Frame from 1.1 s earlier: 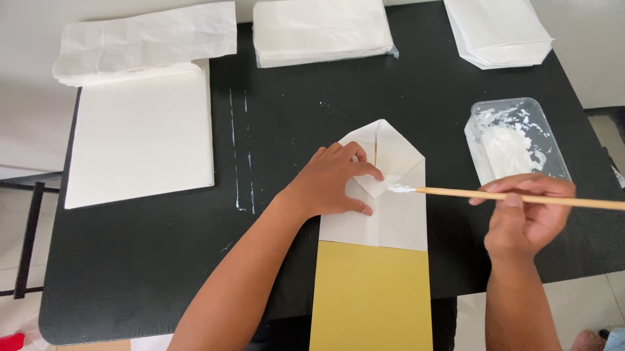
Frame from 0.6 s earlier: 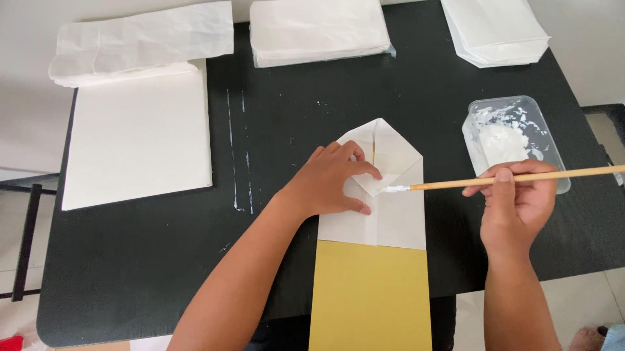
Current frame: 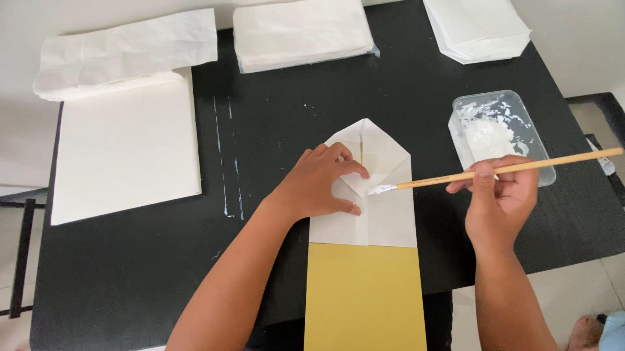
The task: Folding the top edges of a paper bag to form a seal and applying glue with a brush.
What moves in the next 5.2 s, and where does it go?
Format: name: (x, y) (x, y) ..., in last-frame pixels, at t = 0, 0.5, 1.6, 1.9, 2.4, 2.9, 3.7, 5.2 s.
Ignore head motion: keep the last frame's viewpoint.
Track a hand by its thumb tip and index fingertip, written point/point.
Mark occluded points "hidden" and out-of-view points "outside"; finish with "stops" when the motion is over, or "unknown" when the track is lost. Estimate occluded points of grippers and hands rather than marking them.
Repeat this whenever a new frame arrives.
wooden-handled glue brush: (496, 171) (501, 177) (519, 183) (501, 190) (462, 187) (467, 183) (491, 187) (499, 174)
left hand: (357, 213)/(366, 181) (357, 213)/(367, 180) (356, 214)/(366, 181) (355, 215)/(359, 166) (354, 214)/(353, 151) (358, 217)/(353, 152) (356, 216)/(359, 159) (359, 213)/(370, 180)
right hand: (483, 163)/(492, 166) (486, 169)/(495, 172) (494, 173)/(507, 178) (482, 182)/(497, 182) (436, 183)/(442, 183) (442, 182)/(449, 179) (486, 182)/(493, 181) (495, 163)/(499, 165)

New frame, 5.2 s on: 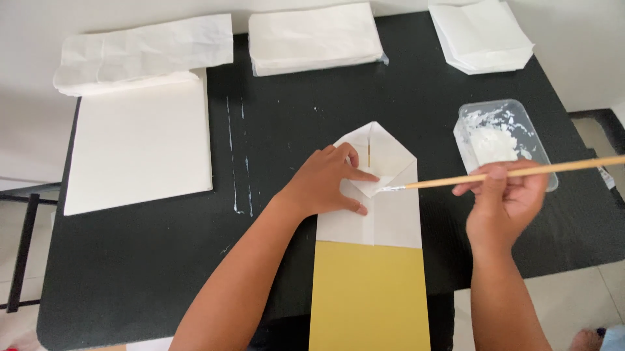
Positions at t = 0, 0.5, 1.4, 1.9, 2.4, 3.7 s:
wooden-handled glue brush: (502, 175) (502, 176) (510, 181) (480, 188) (491, 191) (496, 171)
left hand: (365, 211)/(376, 179) (363, 212)/(373, 179) (362, 212)/(371, 179) (362, 213)/(362, 158) (362, 213)/(361, 161) (362, 212)/(374, 177)
right hand: (498, 164)/(503, 166) (496, 167)/(505, 171) (505, 170)/(513, 177) (460, 182)/(468, 178) (469, 182)/(476, 181) (487, 161)/(492, 162)

